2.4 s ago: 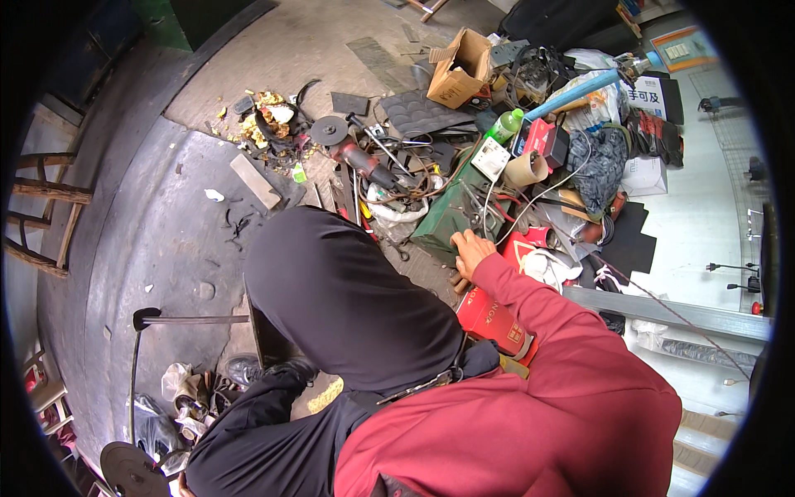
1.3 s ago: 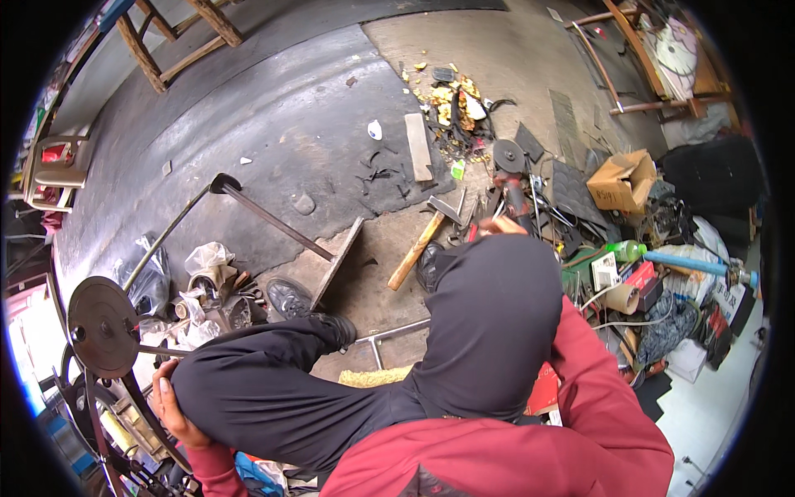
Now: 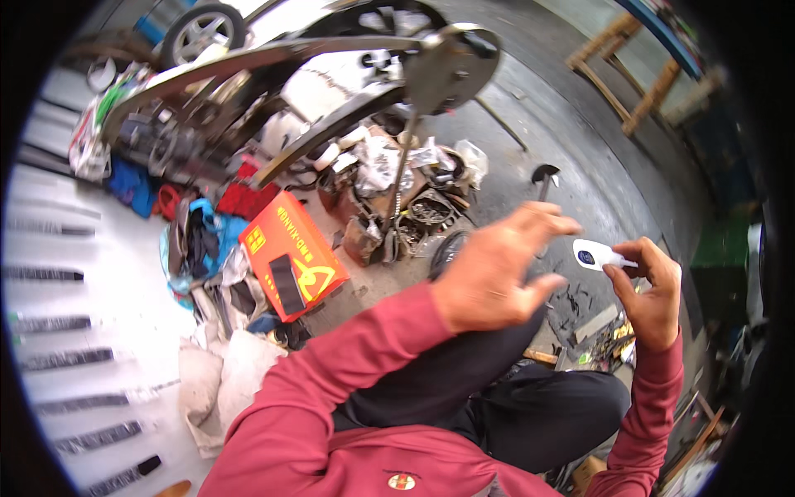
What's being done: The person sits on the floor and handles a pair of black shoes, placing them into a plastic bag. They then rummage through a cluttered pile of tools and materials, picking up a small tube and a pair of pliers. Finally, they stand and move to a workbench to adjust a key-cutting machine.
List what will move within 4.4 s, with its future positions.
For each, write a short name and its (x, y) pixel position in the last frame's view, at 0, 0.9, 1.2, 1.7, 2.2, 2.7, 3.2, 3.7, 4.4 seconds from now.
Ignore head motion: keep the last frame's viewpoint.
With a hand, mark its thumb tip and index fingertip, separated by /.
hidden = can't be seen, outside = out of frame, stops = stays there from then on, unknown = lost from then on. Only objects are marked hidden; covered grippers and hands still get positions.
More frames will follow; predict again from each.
small white glue bottle: (598, 256) (383, 236) (378, 227) (370, 230) (376, 226) (372, 226) hidden hidden hidden
wooden-handled hammer: (526, 350) (526, 350) (526, 350) (526, 350) (526, 350) (526, 350) (526, 350) (526, 350) (542, 357)
left hand: (557, 279)/(575, 226) (380, 238)/(389, 230) (379, 231)/(387, 224) (368, 232)/(376, 224) (375, 227)/(377, 218) (354, 260)/(356, 248) (320, 260)/(325, 239) (421, 252)/(430, 210) (434, 234)/(435, 196)
right hand: (612, 268)/(619, 253) (562, 307)/(559, 291) (563, 316)/(560, 302) (551, 315)/(551, 303) (551, 319)/(550, 306) (555, 327)/(555, 311) (646, 331)/(639, 324) (504, 333)/(507, 334) (524, 346)/(529, 348)

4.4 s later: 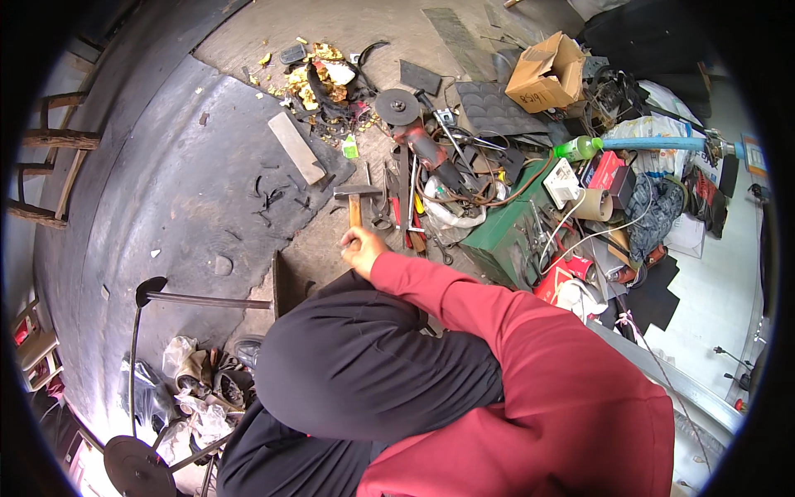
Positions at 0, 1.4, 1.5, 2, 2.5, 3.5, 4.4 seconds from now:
wooden-handled hammer: (355, 211) (454, 257) (454, 256) (459, 284) (498, 264) stops
right hand: (340, 252)/(342, 243) (477, 268)/(465, 252) (479, 259)/(469, 253) (485, 291)/(480, 284) (430, 242)/(429, 235) (428, 240)/(433, 236) (458, 206)/(461, 201)

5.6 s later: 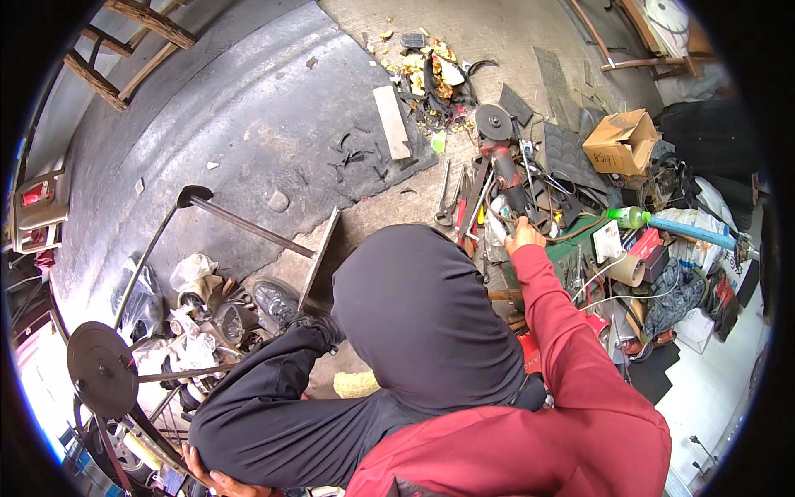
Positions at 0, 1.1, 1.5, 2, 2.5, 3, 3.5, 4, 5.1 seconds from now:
clear lighter with green top: hidden (258, 212) (271, 234) (278, 226) hidden hidden (290, 136) (395, 90) (280, 323)
left hand: (212, 475)/(187, 448) (175, 238)/(210, 181) (211, 211)/(239, 186) (218, 208)/(249, 174) (201, 208)/(222, 177) (178, 233)/(200, 202) (197, 249)/(213, 226) (246, 249)/(256, 229) (116, 434)/(188, 316)
right hand: (510, 237)/(521, 225) (324, 200)/(297, 175) (295, 220)/(269, 221) (274, 214)/(247, 208) unknown

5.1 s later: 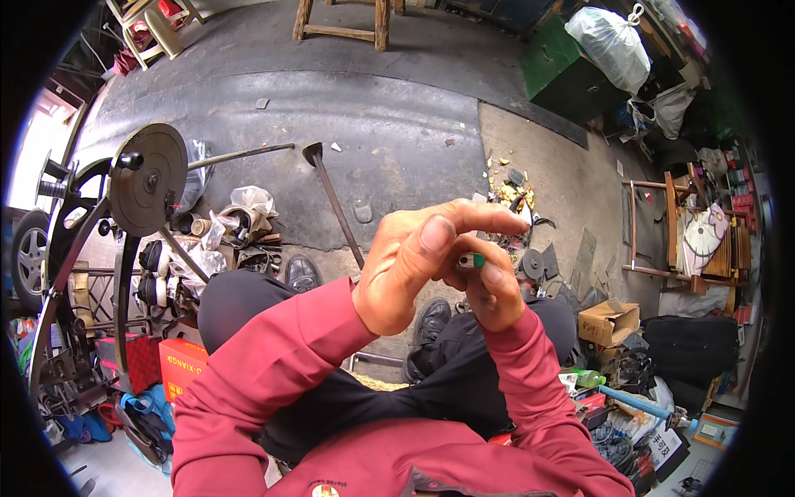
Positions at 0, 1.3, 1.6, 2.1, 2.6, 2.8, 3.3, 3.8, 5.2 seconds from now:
clear lighter with green top: (470, 263) hidden (455, 257) (458, 256) (468, 251) (466, 250) (451, 241) (458, 235) (434, 235)
left hand: (438, 214)/(511, 220) (462, 269)/(518, 258) (425, 205)/(499, 225) (407, 177)/(485, 194) (419, 185)/(488, 201) (423, 189)/(490, 200) (387, 158)/(441, 150) (415, 175)/(441, 176) (423, 205)/(428, 205)
right hand: (496, 272)/(437, 264) (473, 273)/(430, 271) (470, 252)/(423, 266) (478, 230)/(459, 278) (489, 224)/(466, 274) (488, 225)/(459, 270) (478, 220)/(426, 209) (487, 207)/(440, 197) (461, 224)/(428, 220)

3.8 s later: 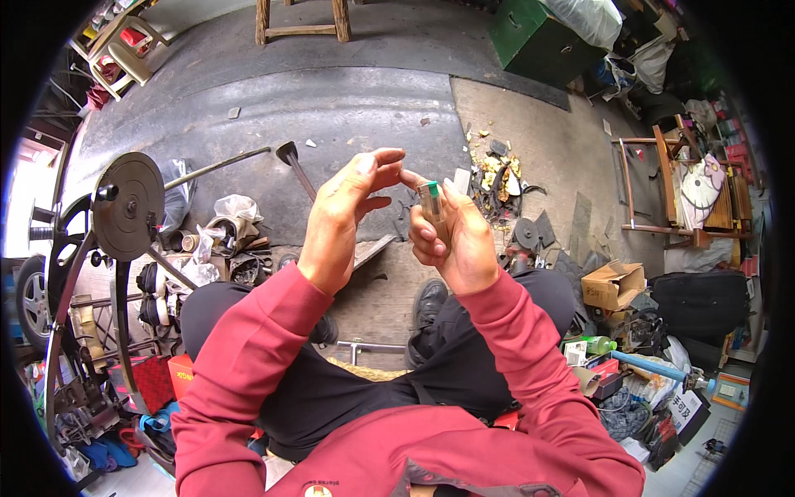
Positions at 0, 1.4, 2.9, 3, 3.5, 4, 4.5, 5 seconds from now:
clear lighter with green top: (434, 212) (410, 217) (424, 213) (438, 201) (550, 269) (507, 315) (508, 322) (508, 322)
left hand: (367, 158)/(399, 155) (385, 187)/(394, 187) (412, 224)/(408, 189) (402, 225)/(402, 187) (384, 242)/(393, 215) (397, 253)/(403, 234) (309, 215)/(314, 202) (186, 234)/(190, 220)
right hand: (453, 179)/(404, 177) (428, 201)/(394, 201) (445, 183)/(410, 196) (459, 174)/(421, 182) (545, 274)/(555, 264) (508, 327)/(506, 324) (422, 359)/(419, 358) (441, 339)/(443, 336)

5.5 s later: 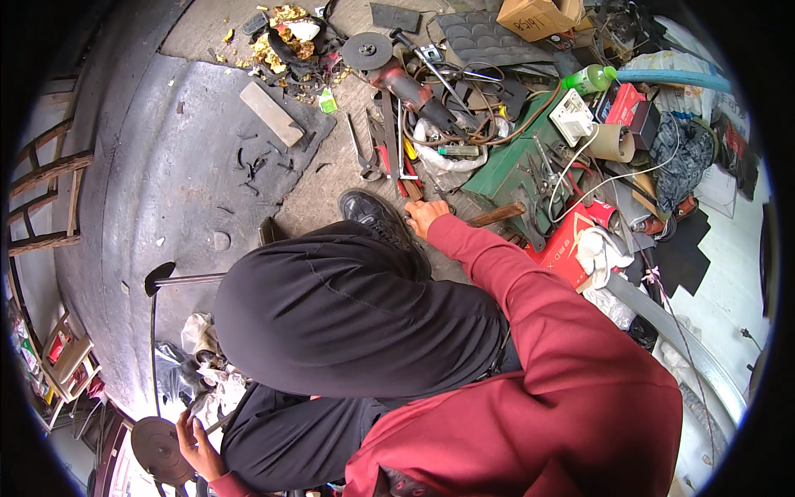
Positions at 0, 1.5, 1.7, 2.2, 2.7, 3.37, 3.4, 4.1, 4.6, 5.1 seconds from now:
black rubber heel piece: hidden (468, 257) (468, 257) (468, 257) (468, 257) (468, 257) (468, 257) (461, 253) (441, 245) (370, 155)
left hand: (192, 421)/(186, 411) (178, 341)/(177, 327) (180, 340)/(178, 328) (176, 348)/(172, 335) (182, 379)/(176, 369) (182, 389)/(178, 378) (182, 389)/(177, 378) (195, 418)/(191, 407) (203, 428)/(197, 417) (211, 437)/(206, 426)
right hand: (409, 221)/(411, 212) (663, 130)/(662, 129) (728, 108)/(726, 108) (639, 92)/(639, 79) (460, 254)/(455, 245) (454, 278)/(453, 273) (454, 279)/(453, 274) (453, 255)/(478, 256) (438, 249)/(440, 233) (423, 251)/(431, 250)

